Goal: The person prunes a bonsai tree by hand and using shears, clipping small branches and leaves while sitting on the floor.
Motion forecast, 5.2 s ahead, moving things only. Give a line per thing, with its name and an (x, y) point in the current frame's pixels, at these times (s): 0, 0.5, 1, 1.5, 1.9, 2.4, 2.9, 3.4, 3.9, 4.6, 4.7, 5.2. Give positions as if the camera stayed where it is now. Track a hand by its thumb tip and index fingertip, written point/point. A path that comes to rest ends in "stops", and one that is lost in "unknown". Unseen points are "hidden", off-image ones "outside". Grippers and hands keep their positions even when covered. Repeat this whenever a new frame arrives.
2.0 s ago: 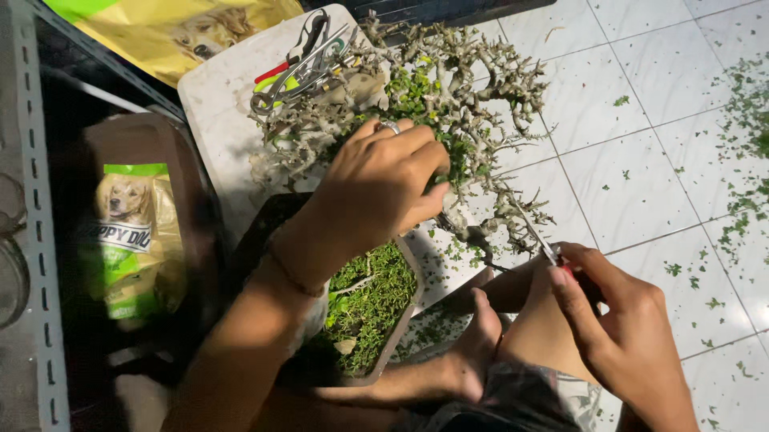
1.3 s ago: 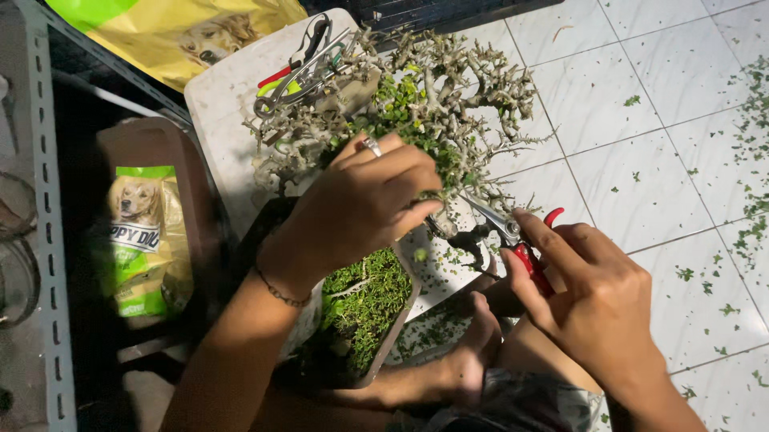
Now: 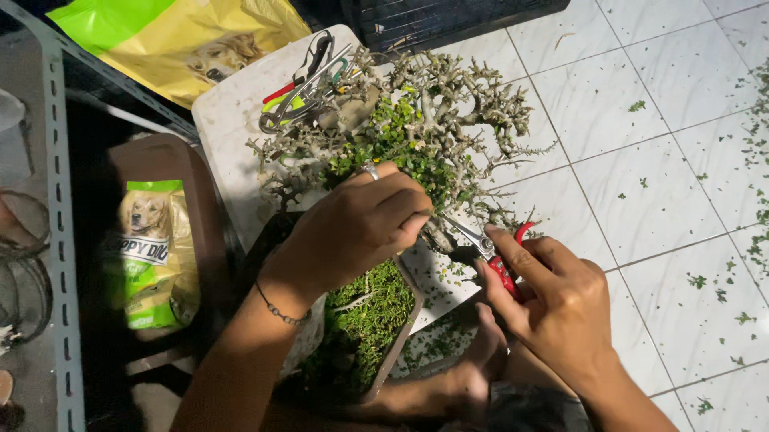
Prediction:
red-handled pruning shears: (489, 251) (494, 254) (499, 255) (488, 250) (490, 250) (498, 255) (488, 248) (489, 246) (524, 245) (520, 236) (521, 238) (531, 233)
right hand: (482, 269)/(490, 233) (485, 275)/(493, 234) (487, 274)/(502, 231) (481, 267)/(492, 230) (481, 271)/(494, 226) (491, 274)/(500, 231) (484, 269)/(495, 231) (481, 269)/(493, 225) (518, 264)/(528, 230) (511, 245)/(525, 216) (513, 244)/(526, 216) (532, 242)/(551, 214)

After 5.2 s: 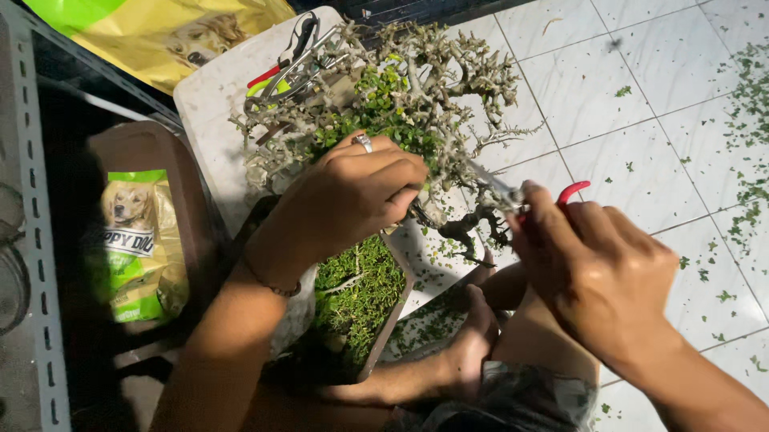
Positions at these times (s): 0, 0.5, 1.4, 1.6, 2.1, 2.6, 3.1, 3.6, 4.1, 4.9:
red-handled pruning shears: (519, 202) (538, 184) (514, 158) (514, 154) (568, 164) (539, 250) (453, 248) (445, 237) (493, 252) (481, 254)
left hand: (404, 184)/(414, 186) (407, 187)/(412, 187) (410, 185)/(410, 186) (411, 185)/(409, 185) (402, 189)/(401, 181) (409, 185)/(410, 166) (403, 174)/(403, 180) (396, 173)/(389, 178) (400, 183)/(406, 168) (411, 174)/(402, 173)
right hand: (520, 211)/(539, 182) (541, 206)/(545, 163) (533, 168)/(513, 162) (530, 167)/(513, 154) (566, 179)/(565, 163) (547, 269)/(533, 264) (467, 237)/(435, 259) (456, 249)/(442, 278) (500, 267)/(484, 296) (490, 268)/(487, 301)

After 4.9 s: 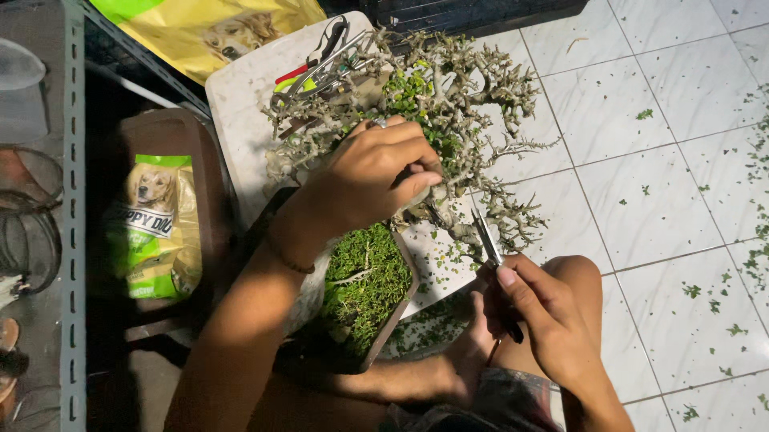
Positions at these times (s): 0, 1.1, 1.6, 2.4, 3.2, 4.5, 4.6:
red-handled pruning shears: (495, 258) (504, 269) (505, 272) (482, 253) (485, 224) (477, 206) (473, 205)
left hand: (435, 175)/(426, 173) (434, 180)/(430, 169) (415, 156)/(412, 171) (420, 182)/(408, 169) (418, 180)/(408, 176) (403, 167)/(399, 173) (401, 167)/(398, 174)
right hand: (503, 272)/(497, 304) (513, 287)/(497, 300) (516, 291)/(503, 312) (491, 260)/(494, 298) (495, 235)/(489, 225) (485, 219)/(478, 215) (482, 217)/(475, 220)

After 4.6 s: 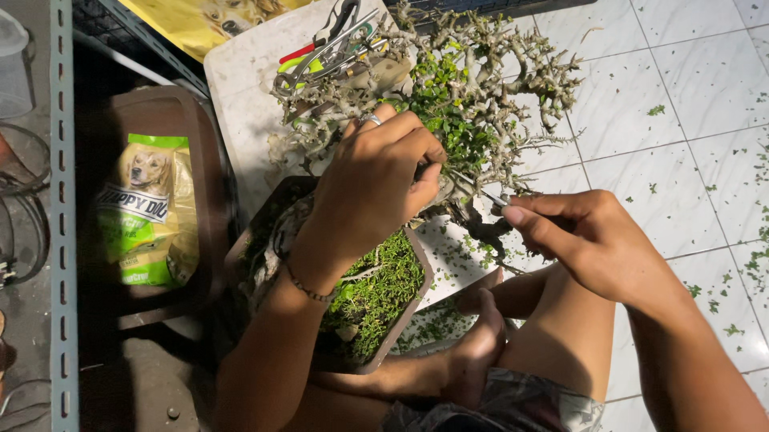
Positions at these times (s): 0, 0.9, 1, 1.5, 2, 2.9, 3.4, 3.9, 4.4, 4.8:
red-handled pruning shears: (502, 205) (504, 213) (514, 229) (524, 250) (570, 298) (487, 294) (504, 296) (440, 307) (464, 237) (481, 232)
bonsai tree in hexagonal pot: (390, 185) (390, 185) (390, 185) (390, 185) (390, 185) (352, 169) (313, 180) (332, 176) (372, 179) (402, 175)
left hand: (429, 161)/(426, 170) (427, 161)/(428, 162) (437, 157)/(429, 160) (437, 170)/(430, 175) (441, 136)/(410, 168) (238, 261)/(234, 241) (240, 245)/(229, 232) (225, 242)/(217, 236) (262, 278)/(247, 277) (309, 291)/(295, 278)
right hand: (512, 219)/(502, 221) (507, 232)/(504, 217) (513, 245)/(513, 225) (520, 275)/(530, 242) (565, 315)/(567, 291) (461, 314)/(463, 305) (484, 312)/(481, 307) (423, 306)/(426, 290) (444, 255)/(452, 242) (463, 240)/(465, 224)

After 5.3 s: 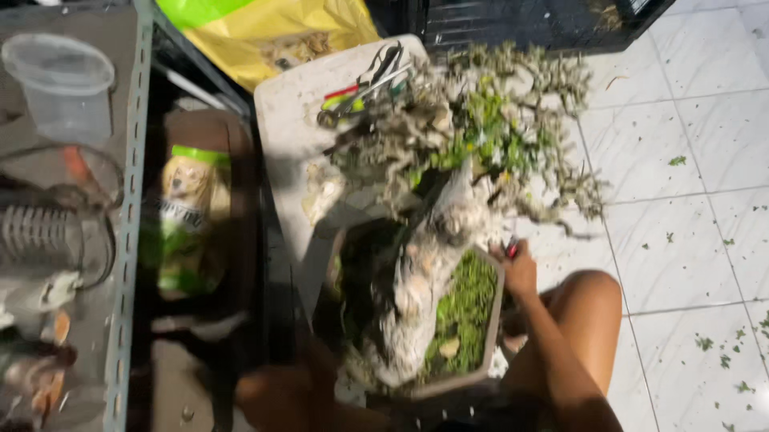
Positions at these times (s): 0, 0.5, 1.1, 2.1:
red-handled pruning shears: (509, 247) (522, 278) (538, 288) (589, 351)
bonsai tree in hexagonal pot: (442, 228) (442, 248) (452, 254) (506, 229)
left hand: (323, 327)/(324, 326) (324, 345)/(326, 345) (306, 333)/(295, 331) (537, 268)/(530, 233)
right hand: (487, 241)/(505, 249) (499, 273)/(509, 281) (518, 287)/(536, 297) (575, 371)/(579, 337)

